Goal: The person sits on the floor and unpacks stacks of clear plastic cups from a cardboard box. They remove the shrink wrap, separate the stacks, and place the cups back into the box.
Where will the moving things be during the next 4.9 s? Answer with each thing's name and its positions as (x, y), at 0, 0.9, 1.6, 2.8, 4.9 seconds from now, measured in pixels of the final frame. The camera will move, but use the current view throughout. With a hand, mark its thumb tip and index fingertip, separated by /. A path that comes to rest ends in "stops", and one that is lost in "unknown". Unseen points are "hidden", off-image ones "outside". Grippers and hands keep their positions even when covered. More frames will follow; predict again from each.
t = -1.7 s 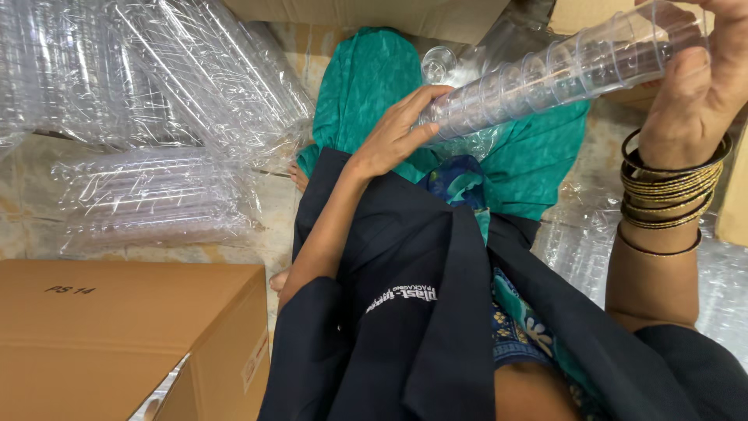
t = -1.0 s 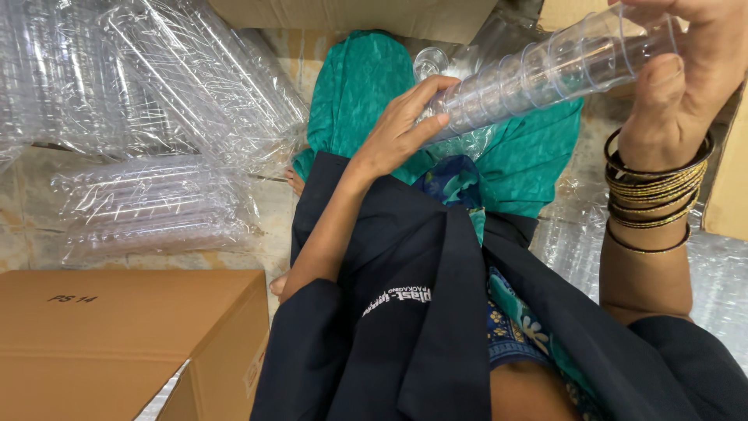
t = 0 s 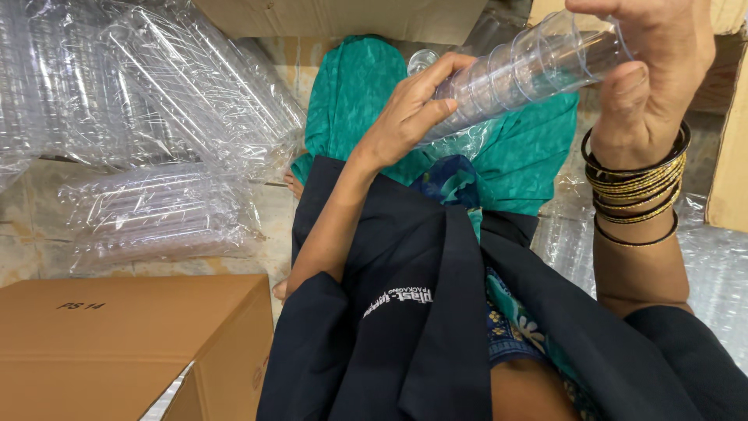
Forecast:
stack of clear plastic cups: (520, 72) (511, 73) (433, 81) (384, 74) hidden
left hand: (453, 107)/(473, 66) (479, 83)/(507, 45) (434, 29)/(483, 4) outside (384, 88)/(381, 84)
right hand: (634, 74)/(587, 14) (641, 86)/(577, 13) (674, 32)/outside (424, 155)/(415, 108) (444, 92)/(438, 70)

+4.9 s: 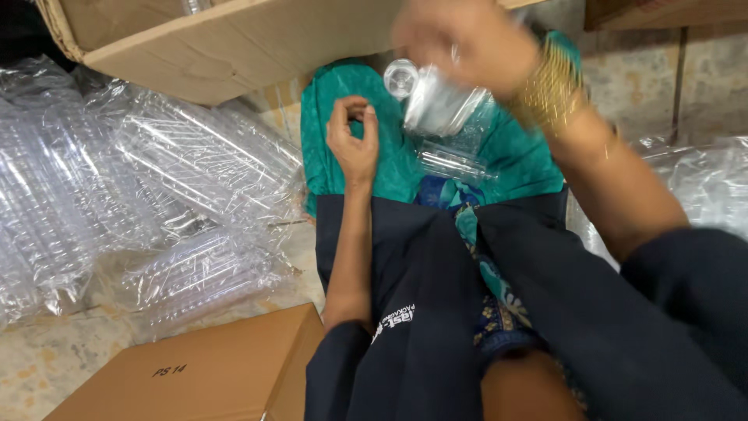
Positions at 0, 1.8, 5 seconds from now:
left hand: (368, 108)/(364, 104) (435, 163)/(414, 109) (420, 150)/(427, 100)

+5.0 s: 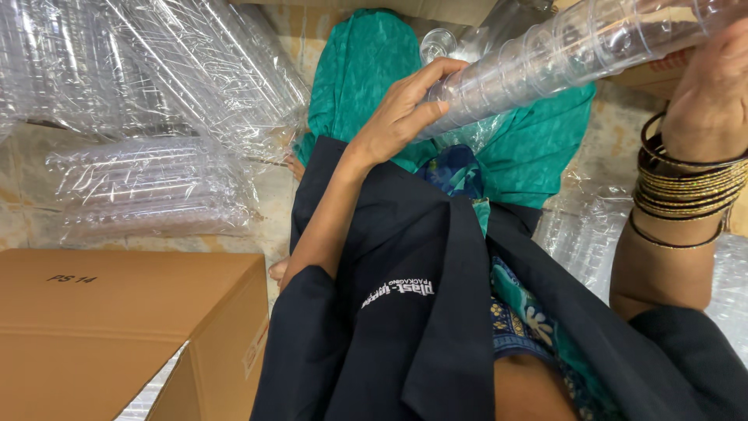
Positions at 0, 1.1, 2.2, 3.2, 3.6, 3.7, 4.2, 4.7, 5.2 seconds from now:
stack of clear plastic cups: (561, 56) (579, 44) (558, 54) (395, 49) (417, 62) (418, 65) (417, 75) (428, 82) (414, 56)
left hand: (446, 110)/(465, 67) (479, 92)/(499, 48) (513, 62)/(547, 26) outside outside outside outside outside outside
right hand: (723, 46)/(747, 19) (708, 41)/outside (642, 60)/outside (420, 136)/(405, 101) (454, 146)/(434, 120) (453, 146)/(436, 130) (478, 125)/(428, 133) (486, 111)/(430, 149) (446, 130)/(428, 109)

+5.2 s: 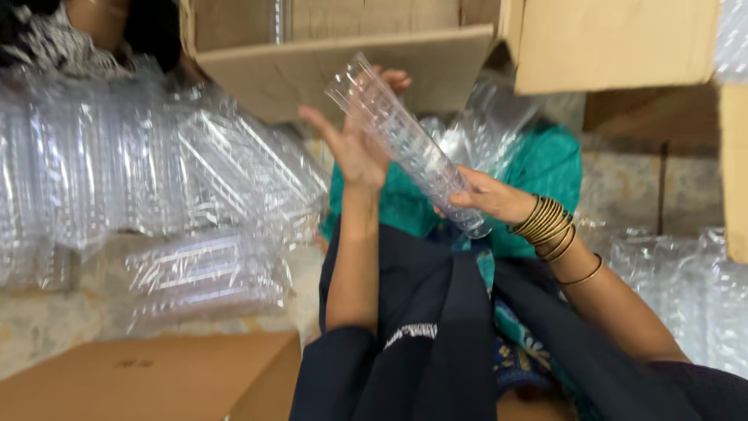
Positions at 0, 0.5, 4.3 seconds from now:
stack of clear plastic cups: (409, 143) outside hidden
left hand: (307, 118)/(376, 80) (391, 115)/(387, 113) (399, 179)/(361, 144)
right hand: (447, 196)/(430, 181) outside (458, 127)/(498, 118)

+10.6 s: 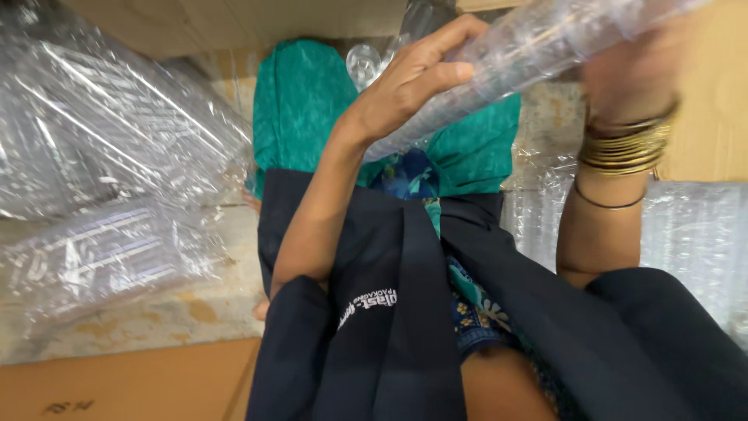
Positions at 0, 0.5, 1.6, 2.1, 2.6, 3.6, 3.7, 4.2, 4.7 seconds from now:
stack of clear plastic cups: (520, 56) (377, 86) (339, 91) (362, 94) (356, 92) (378, 137) (384, 139) (347, 160) (329, 171)
single clear plastic cup: hidden hidden hidden hidden hidden (387, 52) (399, 64) (392, 12) (409, 31)
left hand: (469, 77)/(490, 49) (359, 47)/(408, 17) outside outside outside (387, 42)/(407, 40) (412, 55)/(429, 43) (250, 69)/(344, 66) (297, 83)/(348, 119)

